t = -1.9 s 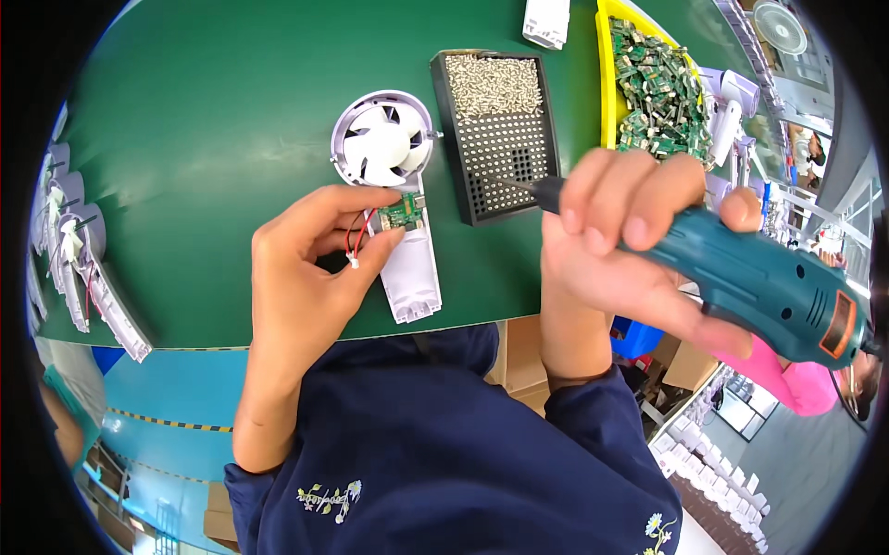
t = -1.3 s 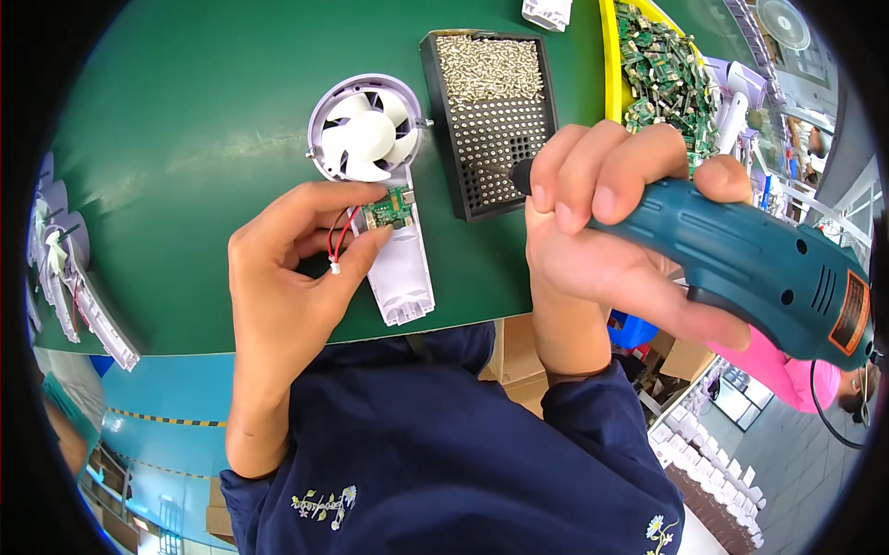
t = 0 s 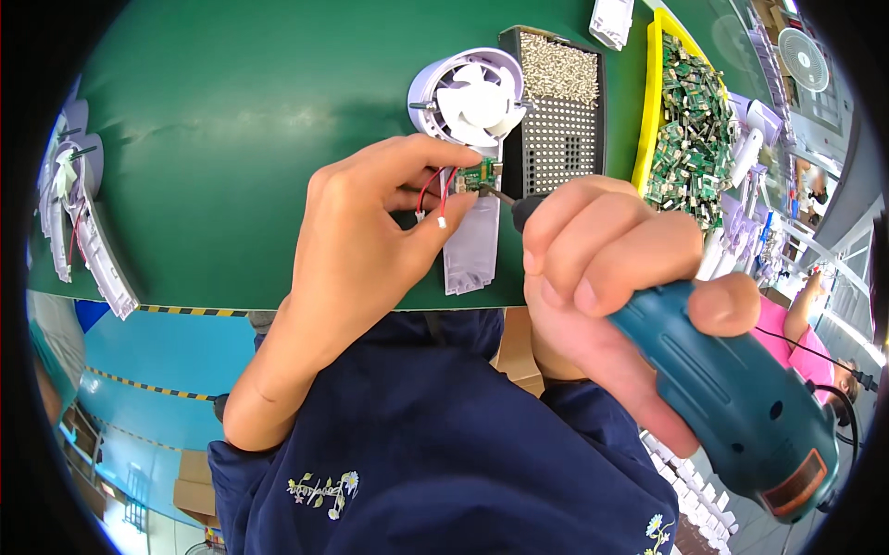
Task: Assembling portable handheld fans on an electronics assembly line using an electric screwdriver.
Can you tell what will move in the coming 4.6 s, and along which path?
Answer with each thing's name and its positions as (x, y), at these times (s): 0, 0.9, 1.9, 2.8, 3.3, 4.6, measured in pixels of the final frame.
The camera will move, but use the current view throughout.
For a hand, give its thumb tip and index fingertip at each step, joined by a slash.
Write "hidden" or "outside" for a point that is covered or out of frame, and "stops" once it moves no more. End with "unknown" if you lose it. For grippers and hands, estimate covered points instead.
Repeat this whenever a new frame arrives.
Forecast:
teal electric screwdriver: (702, 368) (584, 183) (555, 177) (559, 171) (564, 175) (544, 174)
lilac fan housing: (472, 160) (465, 189) (456, 186) (455, 182) (454, 183) (450, 192)
small green circuit board: (476, 176) (472, 209) (460, 208) stops
left hand: (462, 197)/(466, 160) (454, 233)/(459, 187) (434, 238)/(446, 185) (458, 225)/(452, 172) (453, 225)/(448, 177) (435, 218)/(447, 179)
right hand: (670, 479)/(762, 313) (491, 236)/(506, 181) (476, 233)/(492, 206) (483, 223)/(498, 189) (485, 224)/(498, 194) (474, 236)/(484, 199)

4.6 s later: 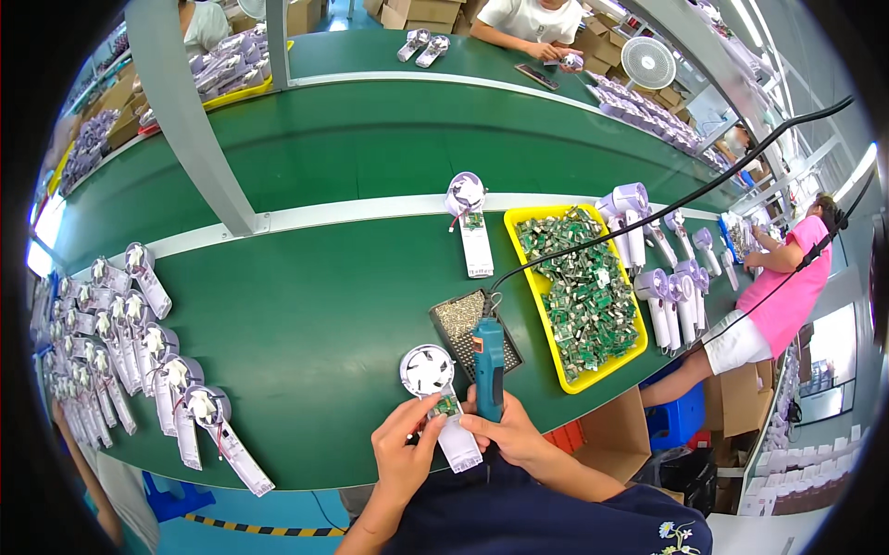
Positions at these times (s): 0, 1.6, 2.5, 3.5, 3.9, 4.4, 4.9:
teal electric screwdriver: (488, 369) (502, 348) (489, 339) (508, 350) (492, 395) (562, 383) (535, 413)
lilac fan housing: (440, 402) (456, 385) (449, 379) (466, 383) (407, 418) (430, 389) (431, 388)
small green circuit board: (444, 408) hidden hidden (466, 391) (411, 425) (434, 396) (435, 396)
left hand: (437, 418)/(434, 397) (454, 400)/(451, 379) (453, 394)/(439, 374) (464, 406)/(457, 379) (422, 436)/(403, 417) (434, 407)/(425, 385) (438, 409)/(427, 388)
right hand: (463, 420)/(463, 398) (480, 395)/(482, 375) (465, 385)/(464, 359) (477, 393)/(476, 378) (499, 423)/(483, 392) (590, 442)/(589, 321) (566, 477)/(583, 347)

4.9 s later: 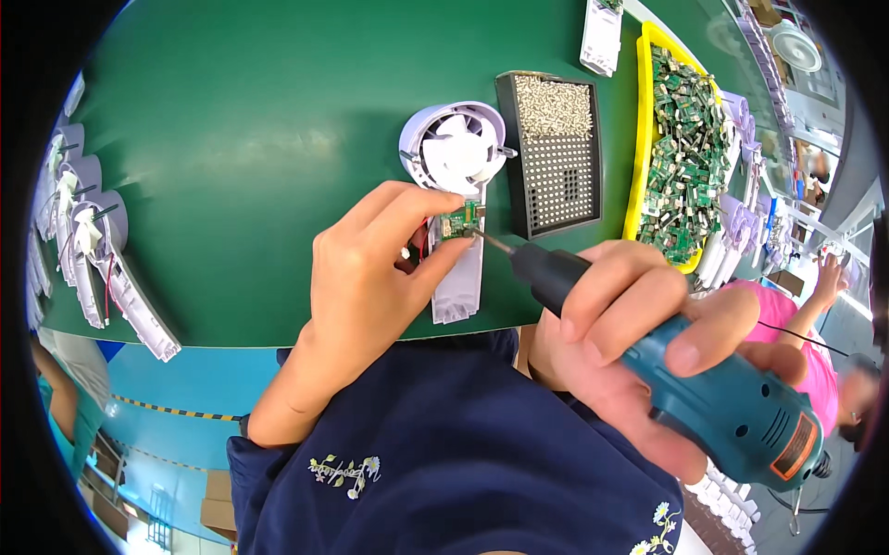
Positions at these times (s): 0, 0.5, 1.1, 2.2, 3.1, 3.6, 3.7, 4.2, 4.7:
teal electric screwdriver: (681, 372) (672, 374) (666, 371) (673, 382) (661, 388) (661, 396) (661, 396) (663, 403) (662, 404)
left hand: (455, 239)/(452, 203) (450, 238)/(455, 198) (453, 238)/(456, 198) (454, 242)/(461, 198) (447, 231)/(455, 197) (434, 210)/(433, 190) (435, 211)/(432, 193) (432, 209)/(431, 197) (430, 212)/(448, 191)
right hand: (674, 497)/(826, 350) (664, 501)/(828, 341) (654, 502)/(824, 349) (651, 504)/(821, 364) (646, 514)/(824, 369) (639, 537)/(834, 375) (629, 542)/(842, 365) outside/(851, 373) (600, 552)/(809, 381)

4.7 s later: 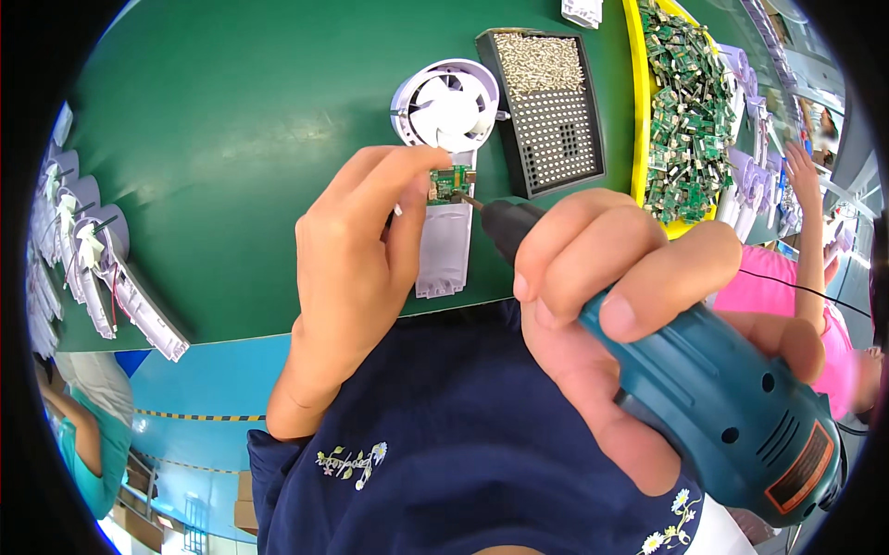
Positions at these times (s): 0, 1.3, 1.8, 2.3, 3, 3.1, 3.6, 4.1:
teal electric screwdriver: (681, 368) (713, 349) (521, 191) (508, 185) (504, 189) (529, 190) (548, 194) (552, 186)
lilac fan housing: (446, 169) (451, 172) (425, 202) (421, 194) (425, 204) (442, 198) (456, 199) (464, 195)
small green circuit board: (449, 183) (454, 187) (426, 214) (417, 206) (424, 215) (446, 212) (461, 216) (467, 205)
left hand: (421, 182)/(436, 158) (439, 208)/(448, 162) (418, 237)/(418, 193) (404, 230)/(403, 187) (422, 234)/(416, 193) (437, 232)/(436, 189) (450, 237)/(451, 188) (448, 222)/(453, 175)
right hand: (614, 543)/(846, 335) (709, 471)/(838, 297) (461, 243)/(494, 162) (457, 233)/(479, 159) (452, 238)/(479, 172) (468, 238)/(494, 173) (485, 238)/(502, 188) (492, 231)/(506, 181)

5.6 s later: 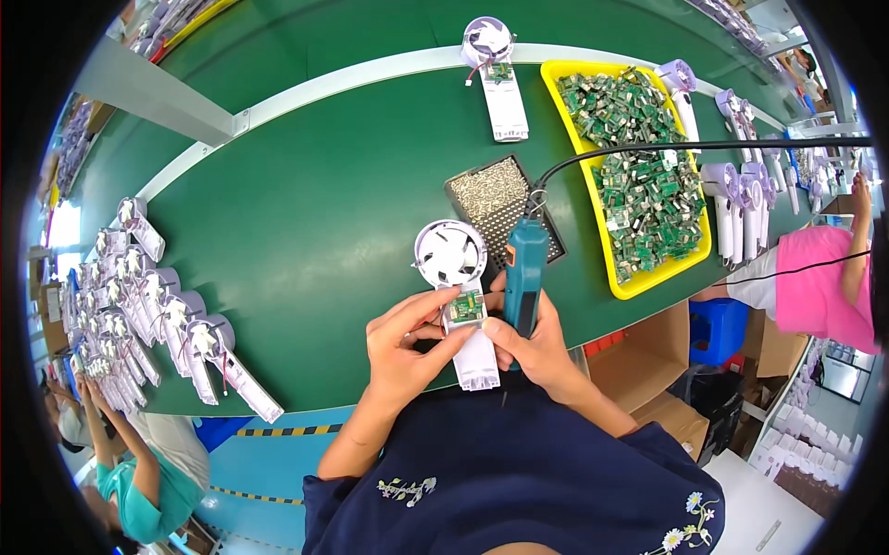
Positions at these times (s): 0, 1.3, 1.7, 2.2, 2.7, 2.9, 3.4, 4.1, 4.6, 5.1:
teal electric screwdriver: (524, 277) (520, 287) (506, 278) (687, 110) (658, 86) (656, 74) (687, 125) (693, 161) (682, 181) (730, 189)
lilac fan housing: (461, 297) (454, 304) (446, 299) (422, 86) (441, 96) stops
small green circuit board: (465, 308) (459, 313) (451, 308) (424, 80) (439, 92) stops
lilac fan housing: (231, 368) (231, 368) (231, 368) (231, 368) (231, 368) (231, 368) (225, 306) (236, 321) (307, 315) (334, 290)
lilac fan housing: (192, 347) (192, 347) (192, 347) (192, 347) (192, 347) (192, 347) (179, 342) (202, 335) (273, 371) (274, 370)
lilac fan housing: hidden hidden hidden hidden hidden (164, 318) (164, 318) (205, 325) (236, 329) (239, 333)
lilac fan housing: hidden hidden hidden hidden hidden (143, 299) (143, 299) (177, 300) (203, 300) (210, 299)
lilac fan housing: hidden hidden hidden hidden hidden (133, 304) (133, 304) (157, 301) (176, 298) (184, 304)
lilac fan housing: hidden hidden hidden hidden hidden (125, 320) (125, 320) (144, 316) (159, 313) (166, 319)
left hand: (463, 328)/(453, 288) (461, 328)/(445, 299) (453, 319)/(436, 290) (424, 97)/(412, 78) (405, 142)/(376, 83) (262, 246)/(202, 230) (244, 301)/(204, 264) (160, 308)/(150, 295) (212, 309)/(184, 297) (354, 321)/(298, 261)
right hand: (486, 323)/(493, 284) (479, 330)/(494, 270) (471, 322)/(481, 280) (666, 139)/(686, 116) (648, 110)/(661, 75) (654, 102)/(669, 76) (652, 144)/(664, 112) (662, 168)/(671, 143) (652, 197)/(677, 183) (695, 197)/(720, 178)

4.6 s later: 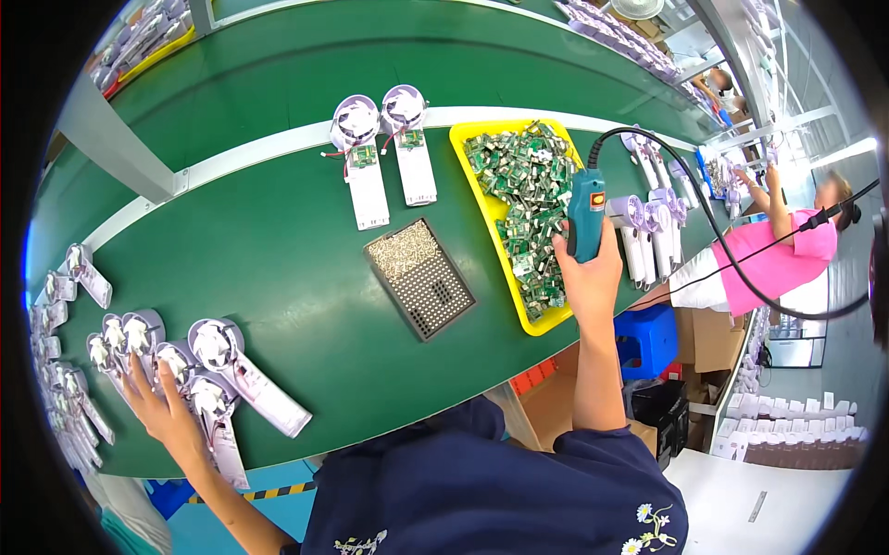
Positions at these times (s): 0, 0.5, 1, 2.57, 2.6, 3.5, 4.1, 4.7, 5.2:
teal electric screwdriver: (585, 216) (633, 216) (504, 290) (482, 367) (482, 367) (487, 349) (445, 326) (379, 349) (395, 318)
lilac fan housing: (244, 375) (269, 349) (324, 355) (341, 359) (341, 359) (341, 359) (352, 357) stops
lilac fan housing: (122, 355) (138, 357) (139, 368) stops
lilac fan housing: (107, 369) (120, 375) (127, 385) stops
small green circuit board: hidden hidden (445, 327) (434, 416) (434, 416) (439, 399) (401, 370) (359, 368) (355, 371)
left hand: (157, 368)/(129, 354) (290, 376)/(236, 321) (341, 396)/(333, 342) (420, 426)/(413, 411) (419, 426)/(413, 411) (395, 412)/(390, 387) (357, 387)/(358, 366) (336, 359)/(329, 352) (337, 370)/(328, 362)
right hand: (557, 236)/(580, 219) (599, 228)/(623, 208) (463, 327)/(469, 279) (444, 430)/(432, 373) (444, 430)/(432, 372) (444, 417)/(438, 353) (409, 390)/(414, 319) (378, 380)/(380, 325) (365, 368)/(385, 332)

